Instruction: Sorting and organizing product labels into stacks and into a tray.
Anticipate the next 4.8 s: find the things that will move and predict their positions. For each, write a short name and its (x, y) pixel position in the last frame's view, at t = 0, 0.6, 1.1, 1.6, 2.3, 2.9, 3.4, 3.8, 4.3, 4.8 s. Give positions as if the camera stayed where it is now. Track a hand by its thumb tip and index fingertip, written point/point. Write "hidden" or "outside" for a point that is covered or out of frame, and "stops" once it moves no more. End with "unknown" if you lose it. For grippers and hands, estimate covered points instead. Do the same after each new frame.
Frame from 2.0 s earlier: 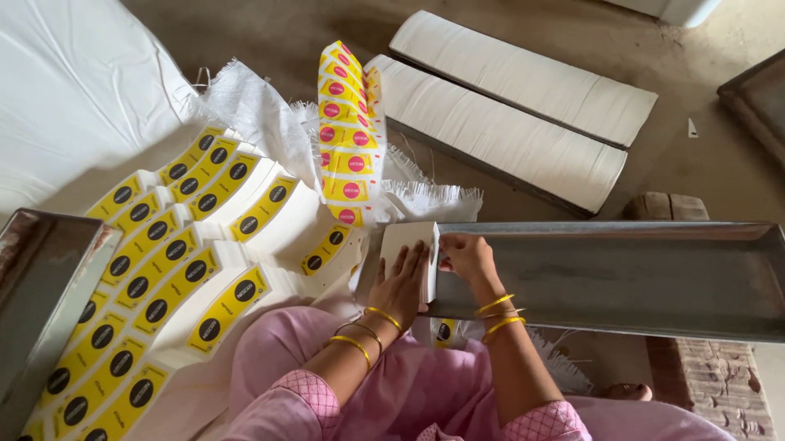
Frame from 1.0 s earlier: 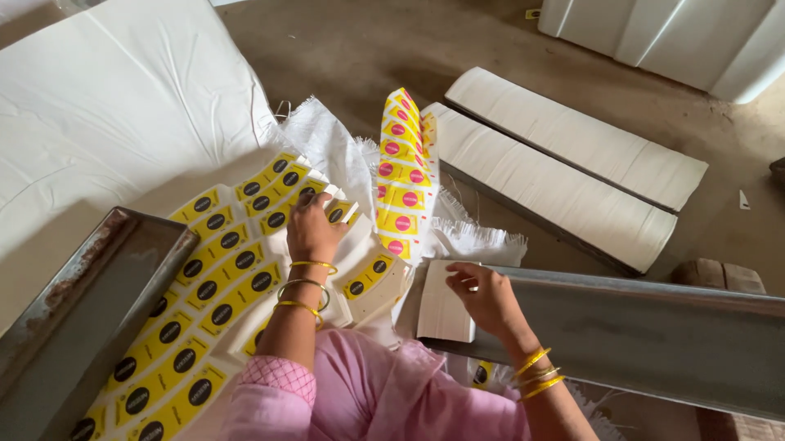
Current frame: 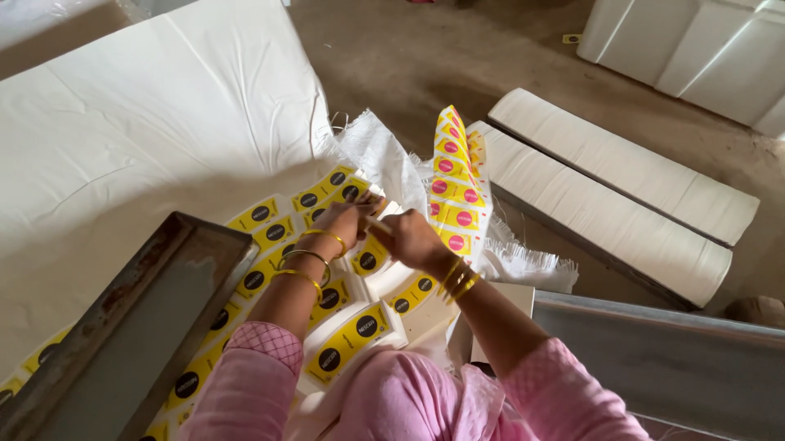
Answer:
bundle of yellow labels with black circles: (373, 249) (451, 289) outside outside outside (567, 343) (549, 323) (547, 324) hidden hidden
bundle of yellow labels with black circles: hidden (381, 245) (381, 245) (381, 245) (381, 245) (381, 245) (381, 245) (381, 245) (381, 245) (397, 227)
left hand: (357, 231)/(385, 198) (386, 230)/(392, 206) (324, 438)/(326, 413) outside/(283, 432) outside/(342, 431) (520, 298)/(520, 279) (518, 368)/(522, 311) (514, 367)/(529, 313) (402, 243)/(398, 213) (392, 222)/(389, 225)
right hand: (373, 230)/(379, 236) (466, 260)/(465, 252) outside/(384, 427) outside/(374, 421) outside/(373, 433) (555, 319)/(561, 318) (534, 300)/(534, 301) (525, 302)/(518, 302) (530, 289)/(531, 283) (398, 215)/(390, 230)

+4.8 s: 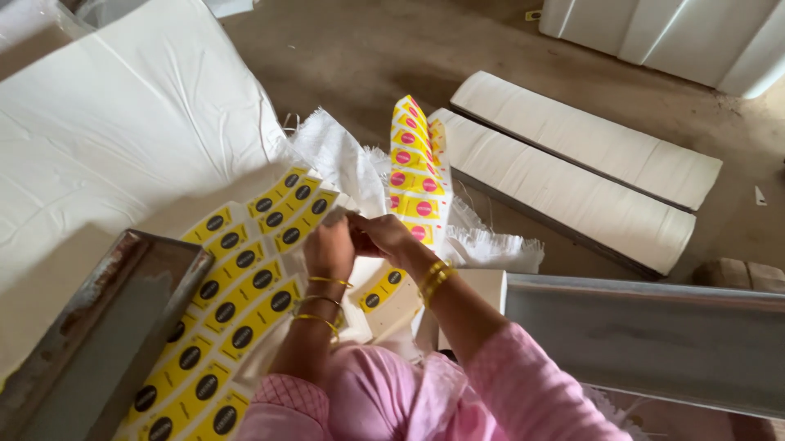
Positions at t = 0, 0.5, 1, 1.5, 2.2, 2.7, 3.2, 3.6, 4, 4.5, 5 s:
bundle of yellow labels with black circles: (352, 228) (335, 253) (414, 231) (322, 403) outside outside outside outside outside outside outside
left hand: (347, 224)/(346, 226) (320, 227)/(344, 203) (323, 237)/(337, 199) (315, 387)/(316, 367) outside outside/(243, 440) outside outside outside outside outside
right hand: (354, 215)/(349, 231) (341, 233)/(354, 235) (437, 215)/(434, 220) (370, 416)/(347, 362) outside outside/(327, 439) outside/(311, 440) outside outside/(330, 435) outside/(328, 428) outside/(331, 433)

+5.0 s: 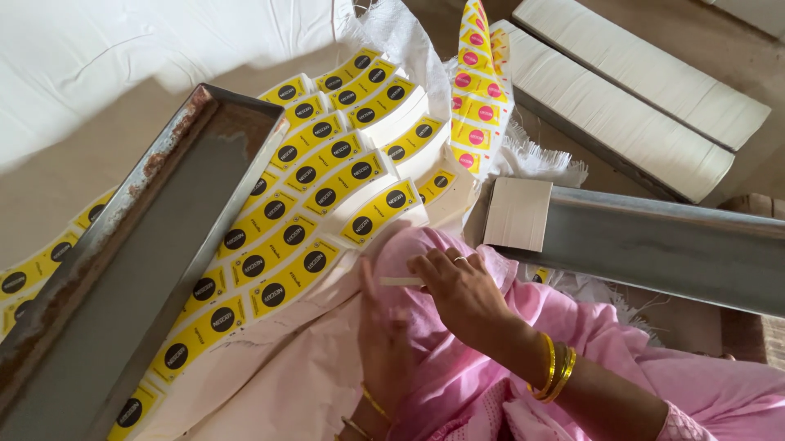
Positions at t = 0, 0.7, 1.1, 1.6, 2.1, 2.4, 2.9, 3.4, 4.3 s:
bundle of yellow labels with black circles: (407, 282) (559, 236) (548, 230) (544, 225) hidden hidden hidden hidden hidden
bundle of yellow labels with black circles: (410, 141) (410, 141) (410, 141) (410, 141) (410, 141) (410, 141) (428, 136) (412, 152) (467, 218)
left hand: (385, 302)/(355, 258) (528, 201)/(552, 163) (534, 222)/(537, 206) (537, 268)/(558, 220) (493, 169)/(486, 153) (435, 148)/(429, 120) (419, 134)/(413, 136) (381, 135)/(408, 95) (465, 226)/(475, 202)
right hand: (431, 285)/(415, 265) (563, 227)/(560, 231) (547, 219)/(545, 224) (555, 221)/(547, 215) (561, 213)/(562, 203) (559, 195)/(557, 185) (435, 120)/(425, 136) (417, 139)/(431, 152) (476, 235)/(482, 216)

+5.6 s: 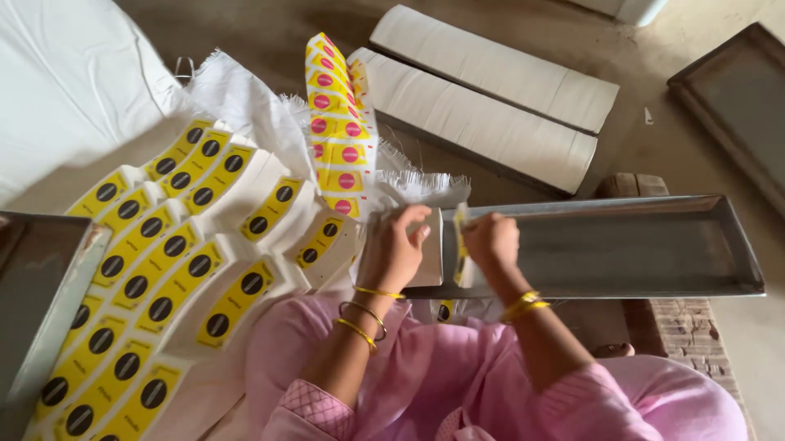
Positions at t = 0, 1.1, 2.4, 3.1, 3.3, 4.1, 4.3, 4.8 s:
bundle of yellow labels with black circles: (271, 209) (271, 209) (275, 203) (267, 194) (272, 193) stops
left hand: (425, 225)/(425, 208) (302, 203)/(285, 175) (260, 166)/(260, 120) (253, 157)/(249, 112) (253, 155)/(244, 107) (250, 150)/(245, 110) (249, 148)/(240, 107) (256, 154)/(248, 115)
right hand: (466, 226)/(474, 226) (421, 209)/(421, 204) (282, 184)/(307, 193) (275, 177)/(296, 180) (286, 166)/(289, 176) (279, 184)/(292, 185) (281, 176)/(299, 187) (278, 176)/(300, 196)

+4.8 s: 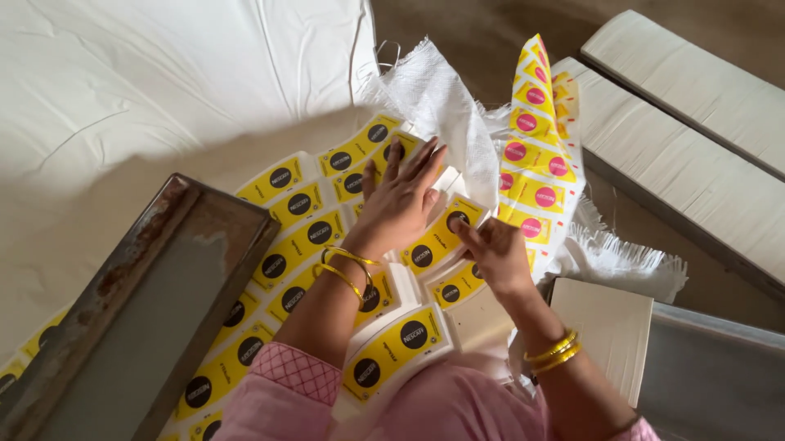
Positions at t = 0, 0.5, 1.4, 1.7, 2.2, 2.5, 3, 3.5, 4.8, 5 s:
bundle of yellow labels with black circles: (440, 239) (440, 242) (575, 357) outside outside outside outside outside (640, 351) (643, 347)
left hand: (433, 191)/(439, 147) (432, 193)/(440, 148) (438, 177)/(443, 147) outside outside outside outside outside/(398, 434) (603, 340)/(612, 317) (631, 410)/(651, 341)
right hand: (448, 221)/(463, 248) (440, 238)/(450, 252) (574, 349)/(598, 336) outside outside outside outside outside (626, 335)/(633, 348) (645, 334)/(651, 307)

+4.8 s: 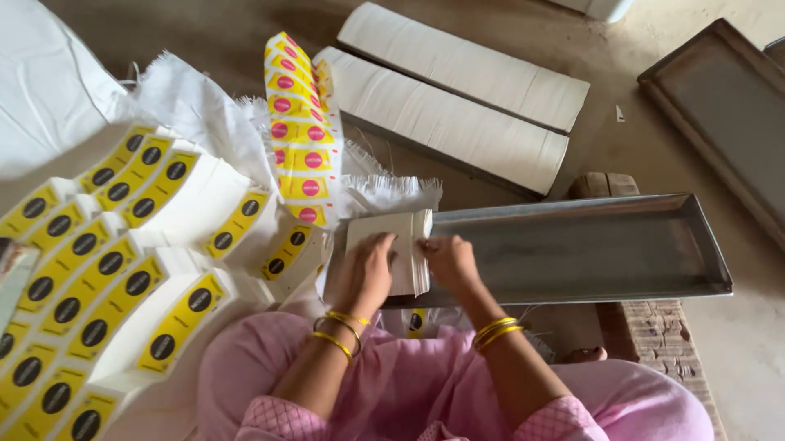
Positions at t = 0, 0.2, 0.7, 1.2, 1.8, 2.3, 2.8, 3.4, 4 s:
left hand: (390, 252)/(392, 233) (427, 296)/(423, 240) (408, 298)/(420, 250) (417, 297)/(439, 254) (413, 297)/(439, 251) (424, 278)/(422, 231) (391, 230)/(387, 204) (254, 229)/(242, 195) (228, 206)/(226, 191)
right hand: (417, 245)/(429, 253) (426, 238)/(428, 218) (430, 228)/(431, 223) (433, 231)/(431, 226) (430, 228)/(428, 228) (428, 233)/(425, 228) (421, 236)/(428, 221) (345, 252)/(340, 241) (244, 207)/(251, 212)

